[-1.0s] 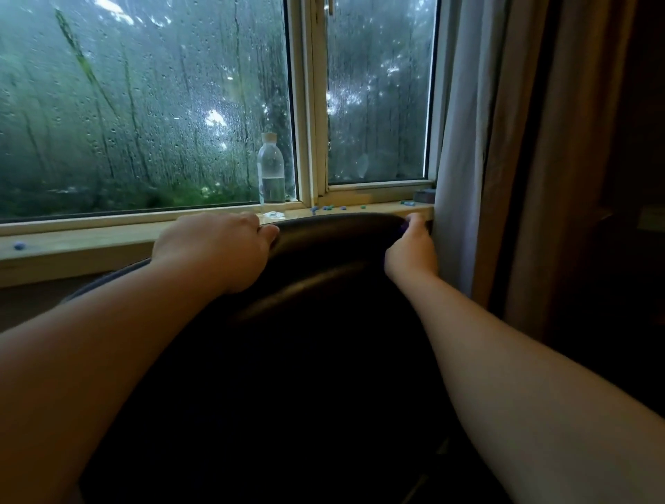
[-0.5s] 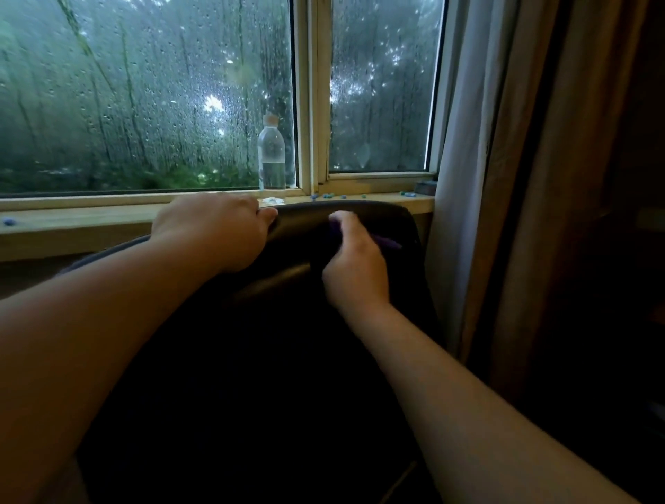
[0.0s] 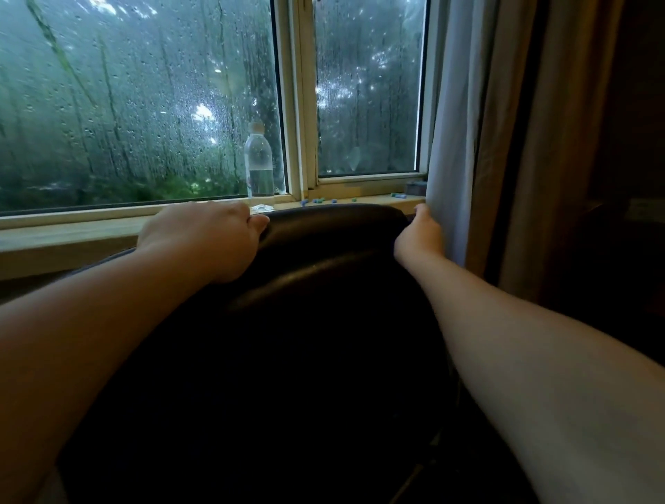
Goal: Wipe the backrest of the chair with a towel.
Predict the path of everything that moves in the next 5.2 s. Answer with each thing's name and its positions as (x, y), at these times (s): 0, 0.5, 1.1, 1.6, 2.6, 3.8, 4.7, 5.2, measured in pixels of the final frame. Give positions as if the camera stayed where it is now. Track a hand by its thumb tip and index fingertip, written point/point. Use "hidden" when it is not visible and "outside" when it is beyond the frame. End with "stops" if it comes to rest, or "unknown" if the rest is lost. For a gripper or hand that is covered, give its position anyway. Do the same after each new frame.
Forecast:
purple towel: hidden hidden (218, 277) outside (285, 242) (155, 335) hidden hidden
left hand: (262, 211)/(243, 218) (254, 220)/(241, 230) (32, 272)/(89, 290) outside/(42, 306) outside outside/(19, 313) unknown
right hand: (417, 234)/(416, 210) (219, 284)/(231, 230) (200, 275)/(221, 263) outside (276, 253)/(274, 244) (131, 413)/(104, 364) unknown

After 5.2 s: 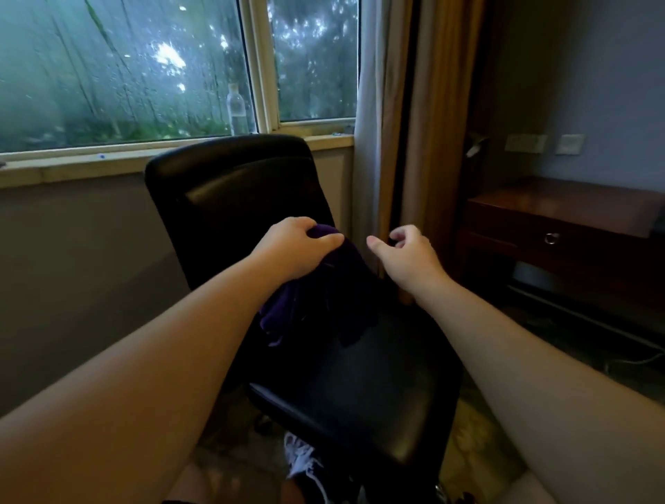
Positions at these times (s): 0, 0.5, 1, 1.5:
purple towel: (312, 283) (335, 288) (325, 262) (302, 277)
left hand: (343, 232)/(326, 238) (345, 288)/(328, 274) (354, 293)/(320, 260) (290, 276)/(294, 264)
right hand: (369, 235)/(386, 234) (342, 272)/(336, 267) (323, 225)/(321, 221) (344, 254)/(342, 267)

